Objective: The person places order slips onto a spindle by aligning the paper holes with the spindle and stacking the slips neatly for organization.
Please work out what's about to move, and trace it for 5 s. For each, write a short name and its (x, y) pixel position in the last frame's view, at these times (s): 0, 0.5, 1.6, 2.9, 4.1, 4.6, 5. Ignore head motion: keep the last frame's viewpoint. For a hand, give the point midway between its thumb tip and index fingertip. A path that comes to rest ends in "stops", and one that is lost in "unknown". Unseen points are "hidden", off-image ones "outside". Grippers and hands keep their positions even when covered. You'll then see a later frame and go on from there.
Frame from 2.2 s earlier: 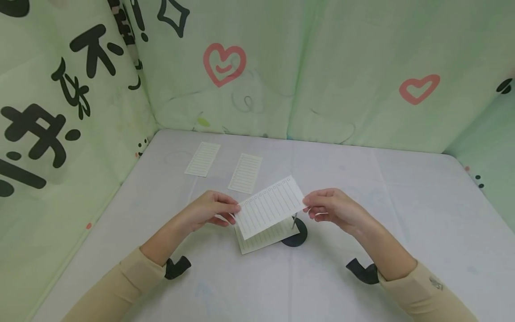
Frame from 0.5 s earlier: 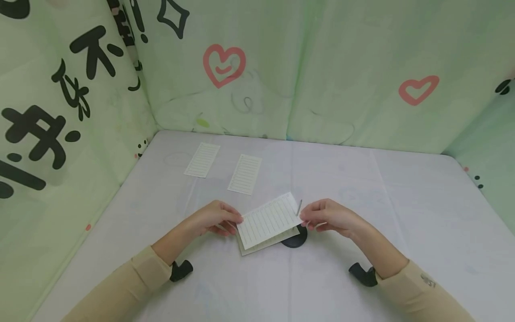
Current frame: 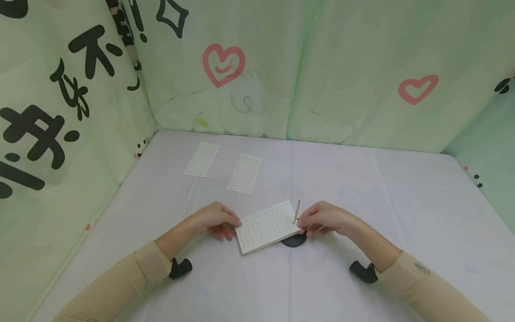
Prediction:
left hand: (248, 224) (248, 226) (247, 228) (250, 155) stops

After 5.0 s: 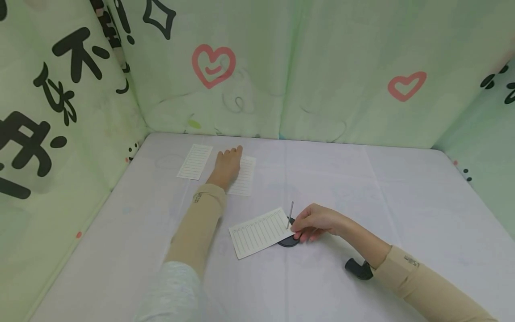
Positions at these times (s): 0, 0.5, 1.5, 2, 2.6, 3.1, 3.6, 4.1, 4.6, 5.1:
white lined order slip: (244, 176) (244, 171) (254, 170) (266, 179) (272, 200) (271, 200) (277, 185) (267, 193) (264, 202) (263, 206)
left hand: (247, 155) (246, 153) (254, 151) (271, 156) (282, 172) (279, 180) (261, 194) (244, 196) (240, 202) (240, 206)
right hand: (298, 231) (298, 230) (303, 222) (312, 172) (303, 175) (303, 177) (311, 172) (307, 194) (305, 204) (302, 206)

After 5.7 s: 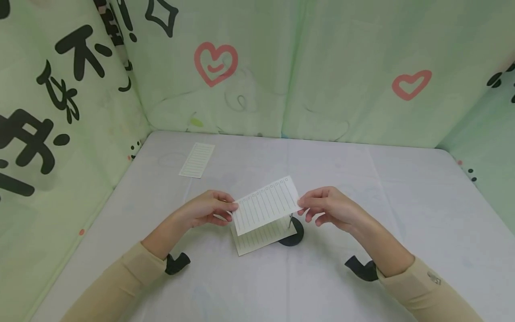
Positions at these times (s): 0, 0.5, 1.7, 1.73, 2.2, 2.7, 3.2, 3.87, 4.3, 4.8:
white lined order slip: (266, 206) (266, 209) (263, 228) stops
left hand: (245, 207) (247, 211) (244, 228) (244, 228) (244, 229) (244, 229) (225, 193) (201, 151) stops
right hand: (303, 205) (304, 208) (301, 229) stops

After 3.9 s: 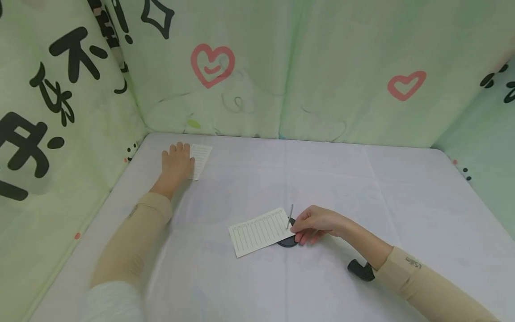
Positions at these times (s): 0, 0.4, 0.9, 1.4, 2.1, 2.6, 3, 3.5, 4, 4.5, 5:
white lined order slip: (200, 161) (200, 161) (200, 161) (200, 161) (204, 155) (206, 155) (206, 155) (208, 154) (221, 150) (238, 158) (249, 170)
left hand: (198, 153) (199, 147) (201, 150) (200, 153) (203, 155) (203, 153) (201, 151) (205, 148) (220, 148) (235, 157) (246, 165)

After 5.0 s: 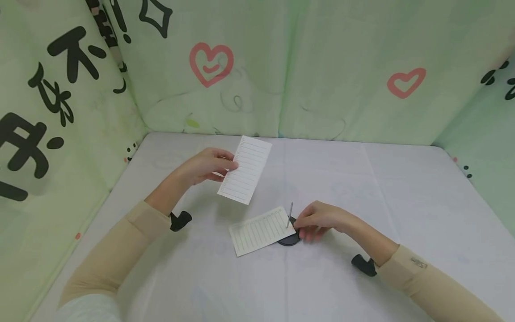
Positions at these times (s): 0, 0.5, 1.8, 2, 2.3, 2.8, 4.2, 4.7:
white lined order slip: (245, 170) (261, 183) (266, 194) (264, 195) (261, 203) (262, 207) (263, 211) (262, 220)
left hand: (245, 165) (261, 175) (254, 202) (245, 203) (239, 207) (241, 209) (244, 212) (244, 220)
right hand: (303, 226) (311, 182) (305, 185) (304, 191) (303, 202) (303, 205) (303, 210) (301, 219)

